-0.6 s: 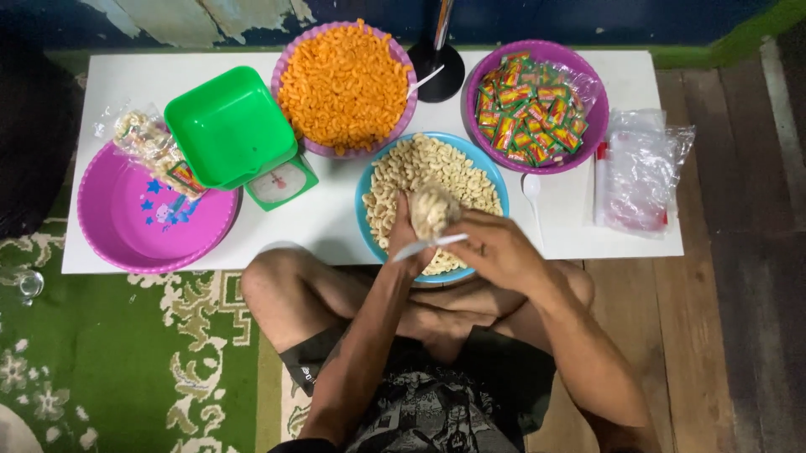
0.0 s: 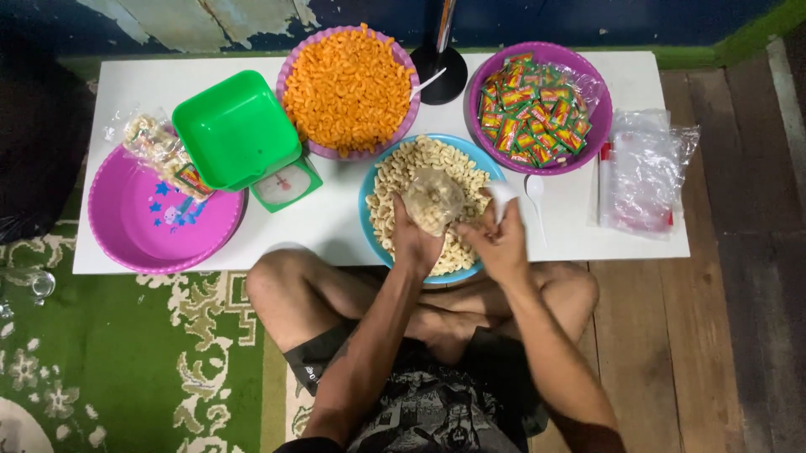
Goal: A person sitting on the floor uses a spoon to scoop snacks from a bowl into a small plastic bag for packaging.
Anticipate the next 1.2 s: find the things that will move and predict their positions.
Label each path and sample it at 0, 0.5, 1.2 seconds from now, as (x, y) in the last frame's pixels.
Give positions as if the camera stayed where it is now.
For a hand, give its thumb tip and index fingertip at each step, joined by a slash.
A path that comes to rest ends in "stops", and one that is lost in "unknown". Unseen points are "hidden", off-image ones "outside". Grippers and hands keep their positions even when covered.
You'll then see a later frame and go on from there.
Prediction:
small clear plastic bag of snacks: (433, 201) (460, 200) (473, 195)
white plastic spoon: (500, 199) (492, 211) (499, 178)
left hand: (391, 189)/(424, 175) (454, 233)/(448, 190) (456, 227)/(455, 207)
right hand: (461, 226)/(486, 194) (448, 227)/(469, 224) (464, 215)/(486, 185)

